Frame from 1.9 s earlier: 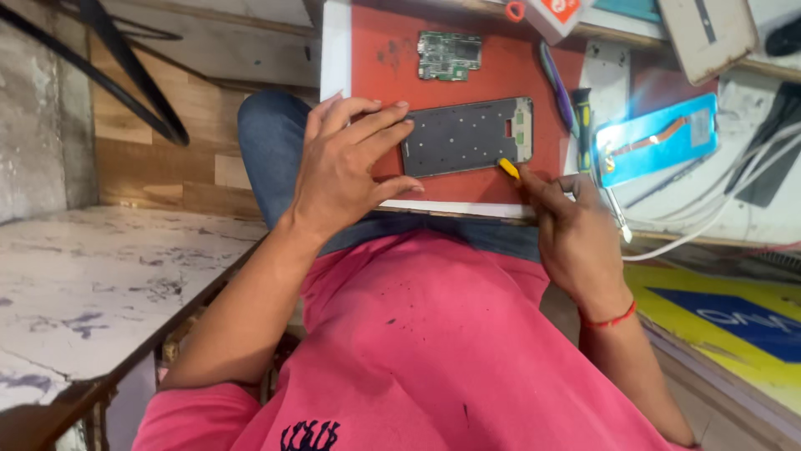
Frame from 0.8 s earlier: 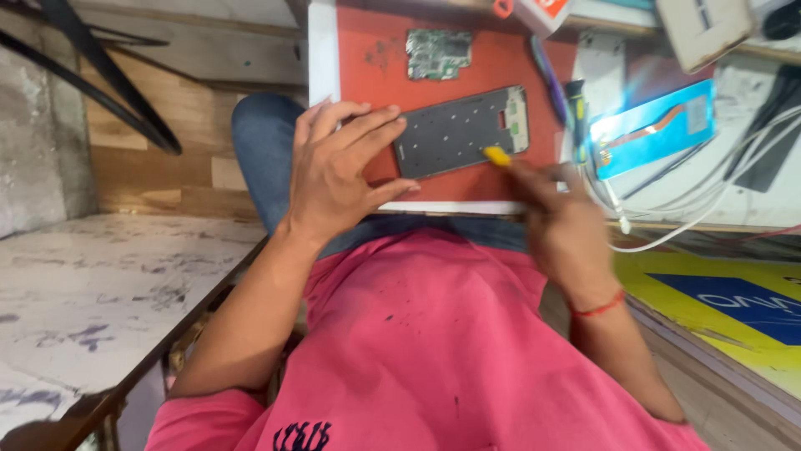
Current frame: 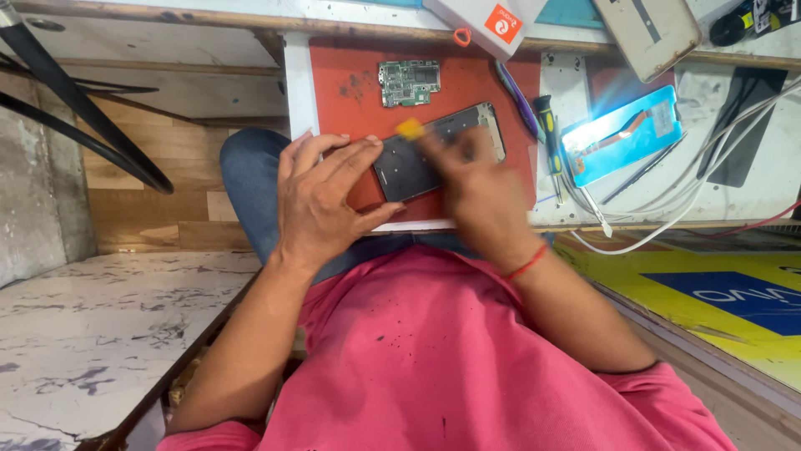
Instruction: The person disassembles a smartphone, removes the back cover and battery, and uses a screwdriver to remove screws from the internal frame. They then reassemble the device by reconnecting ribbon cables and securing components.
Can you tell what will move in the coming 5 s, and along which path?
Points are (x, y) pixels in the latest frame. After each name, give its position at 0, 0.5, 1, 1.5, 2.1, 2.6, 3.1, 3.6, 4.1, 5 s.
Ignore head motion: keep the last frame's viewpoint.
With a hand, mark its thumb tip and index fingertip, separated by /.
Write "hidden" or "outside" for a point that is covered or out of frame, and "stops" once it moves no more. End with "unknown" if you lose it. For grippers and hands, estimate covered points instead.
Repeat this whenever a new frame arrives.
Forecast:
smartphone chassis: (436, 153) (442, 146) (468, 161) (465, 142) (457, 137) (457, 137) (457, 137) (457, 137) (456, 146) (446, 153)
yellow cleaning brush: (428, 145) (507, 128) (606, 133) stops
black replacement screen with gold print: hidden hidden hidden hidden hidden hidden outside (408, 184) (686, 138) (562, 190)
left hand: (395, 204)/(377, 145) (401, 206)/(380, 148) (405, 191)/(419, 176) (398, 208)/(356, 146) (408, 99)/(388, 68) (410, 168)/(395, 145) (380, 138)/(362, 107) (424, 172)/(419, 162) (412, 177)/(438, 64) (410, 184)/(474, 54)
right hand: (476, 176)/(447, 140) (522, 163)/(506, 123) (567, 161)/(589, 125) (500, 164)/(485, 156) (492, 57)/(503, 20) unknown

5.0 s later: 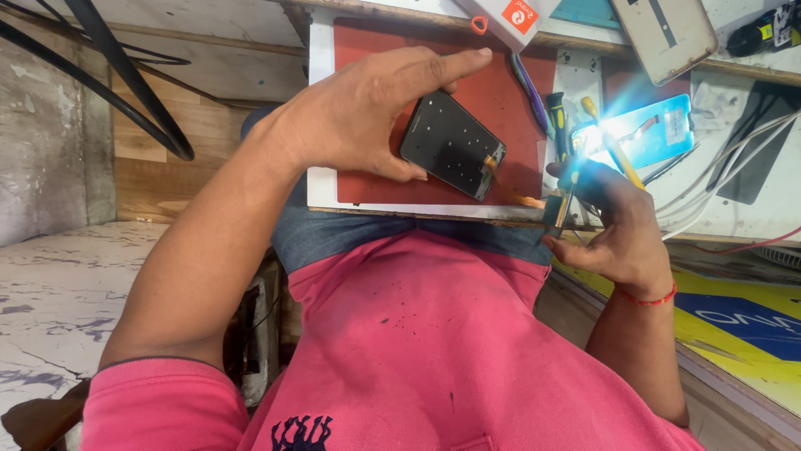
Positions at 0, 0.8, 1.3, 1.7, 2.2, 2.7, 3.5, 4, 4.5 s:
smartphone chassis: (452, 145) (448, 141) (448, 139) (451, 139) (436, 131) (423, 123) (426, 124) (423, 129) (419, 130)
black replacement screen with gold print: (566, 194) (566, 180) (567, 175) (568, 174) (506, 150) (442, 133) (445, 134) (443, 136) (503, 116)
left hand: (415, 174)/(484, 48) (411, 174)/(479, 40) (414, 173)/(481, 39) (417, 173)/(484, 41) (400, 165)/(456, 31) (401, 178)/(457, 21) (403, 174)/(424, 30) (401, 178)/(416, 34) (396, 178)/(400, 25)
right hand: (551, 243)/(562, 171) (539, 220)/(557, 188) (540, 219)/(559, 157) (533, 213)/(556, 144) (470, 196)/(502, 120) (445, 193)/(475, 108) (456, 196)/(483, 127) (453, 190)/(482, 124) (471, 188)/(512, 119)

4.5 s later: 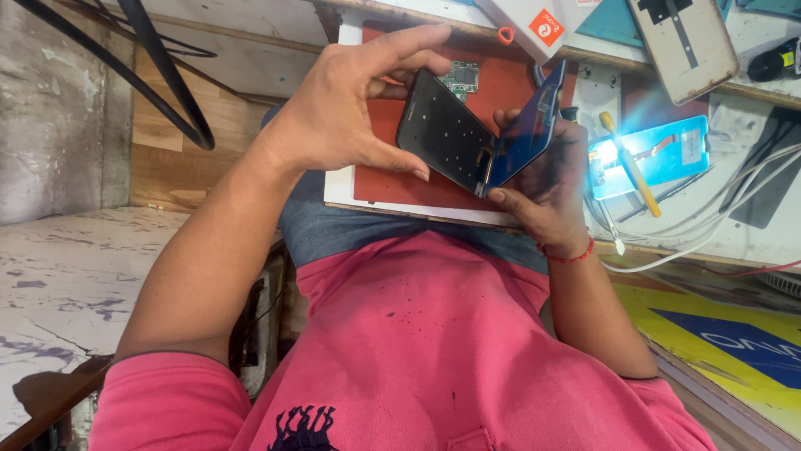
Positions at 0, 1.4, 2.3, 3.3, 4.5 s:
smartphone chassis: (448, 134) (461, 132) (479, 185) (480, 187) (489, 205)
black replacement screen with gold print: (528, 125) (463, 131) hidden hidden hidden
left hand: (421, 180)/(439, 30) (465, 164)/(438, 72) (453, 190)/(472, 170) (462, 184)/(475, 174) (468, 204)/(479, 195)
right hand: (491, 194)/(537, 129) (482, 160)/(481, 134) (474, 173)/(484, 157) (477, 176)/(486, 169) (478, 194)/(491, 191)

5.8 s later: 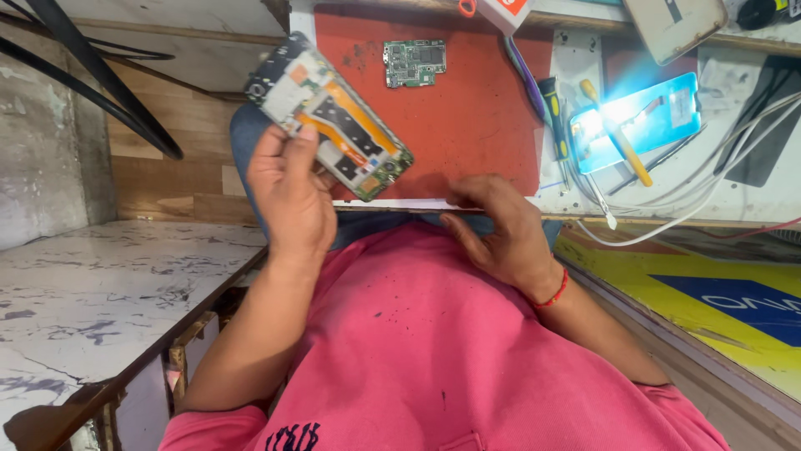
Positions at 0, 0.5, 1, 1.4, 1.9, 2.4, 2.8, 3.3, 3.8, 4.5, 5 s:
smartphone chassis: (330, 118) (350, 108) (357, 105) (356, 107) (358, 106) (357, 111) (357, 111) (355, 109) (358, 109) (357, 110) (375, 117)
yellow cleaning brush: (617, 134) (617, 134) (617, 134) (617, 134) (617, 134) (617, 134) (617, 134) (617, 134) (617, 134) (653, 117) (652, 130)
plastic box with orange label: (501, 11) (501, 11) (501, 11) outside outside outside (515, 16) (518, 0) stops
blue-backed screen with flex cable: (635, 124) (635, 124) (635, 124) (635, 124) (635, 124) (635, 124) (635, 124) (635, 124) (651, 126) (654, 117) (663, 125)
left hand: (308, 129)/(309, 119) (323, 119)/(327, 104) (331, 116)/(333, 100) (330, 116)/(332, 105) (330, 116)/(333, 108) (332, 122)/(335, 110) (332, 122)/(334, 107) (334, 121)/(337, 107) (335, 119)/(336, 109) (334, 118)/(336, 113) (355, 123)/(357, 111)
right hand: (448, 218)/(455, 192) (447, 225)/(449, 214) (515, 95)/(492, 81) (538, 21)/(515, 33) outside/(714, 7) (692, 17)/(665, 39) (559, 31)/(542, 47) (564, 151)/(582, 141) (612, 152)/(618, 142) (665, 153)/(668, 115) (498, 163)/(511, 129)

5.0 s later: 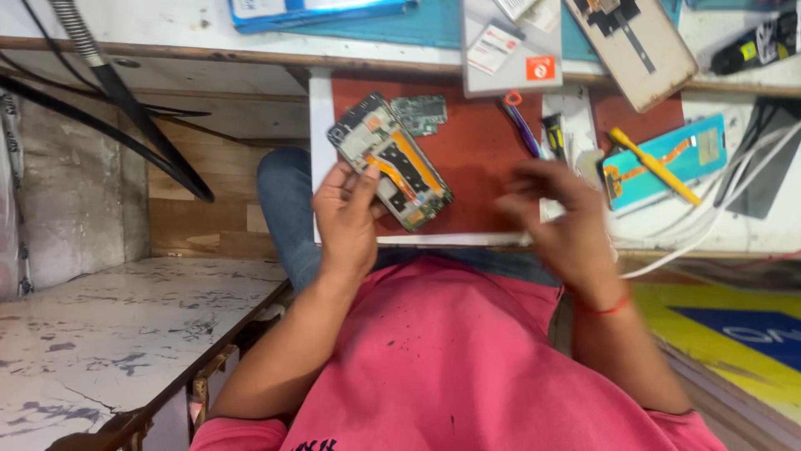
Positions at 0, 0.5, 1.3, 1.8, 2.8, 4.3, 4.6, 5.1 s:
smartphone chassis: (390, 160) (428, 191) (455, 219) stops
left hand: (373, 166)/(374, 155) (408, 196)/(417, 186) (437, 222)/(445, 211) stops
right hand: (506, 200)/(517, 169) (452, 218)/(464, 161) (450, 217)/(448, 204) (459, 218)/(464, 210) (460, 220)/(462, 211) (454, 214)/(454, 204) (455, 214)/(456, 205) (453, 215)/(447, 203)

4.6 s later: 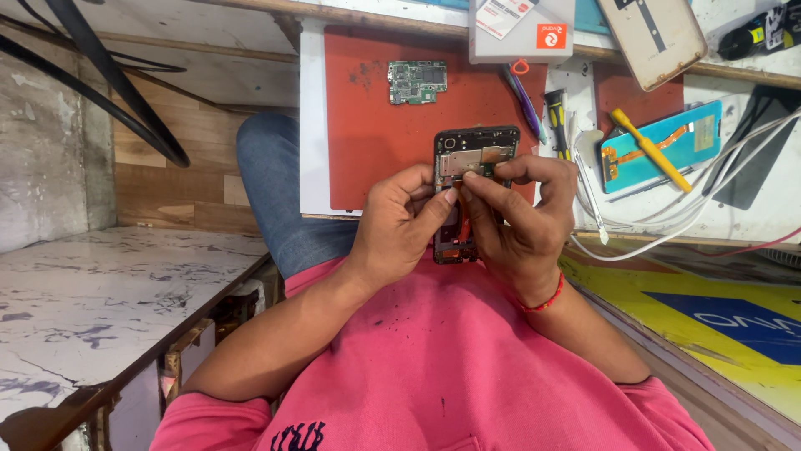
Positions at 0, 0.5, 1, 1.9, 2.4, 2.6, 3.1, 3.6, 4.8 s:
right hand: (469, 189)/(475, 177) (466, 190)/(465, 176) (464, 188)/(477, 175) (474, 185)/(504, 165) (464, 183)/(470, 175) (465, 187)/(468, 179) (474, 193)/(532, 129) (472, 186)/(520, 123) (466, 183)/(513, 134)

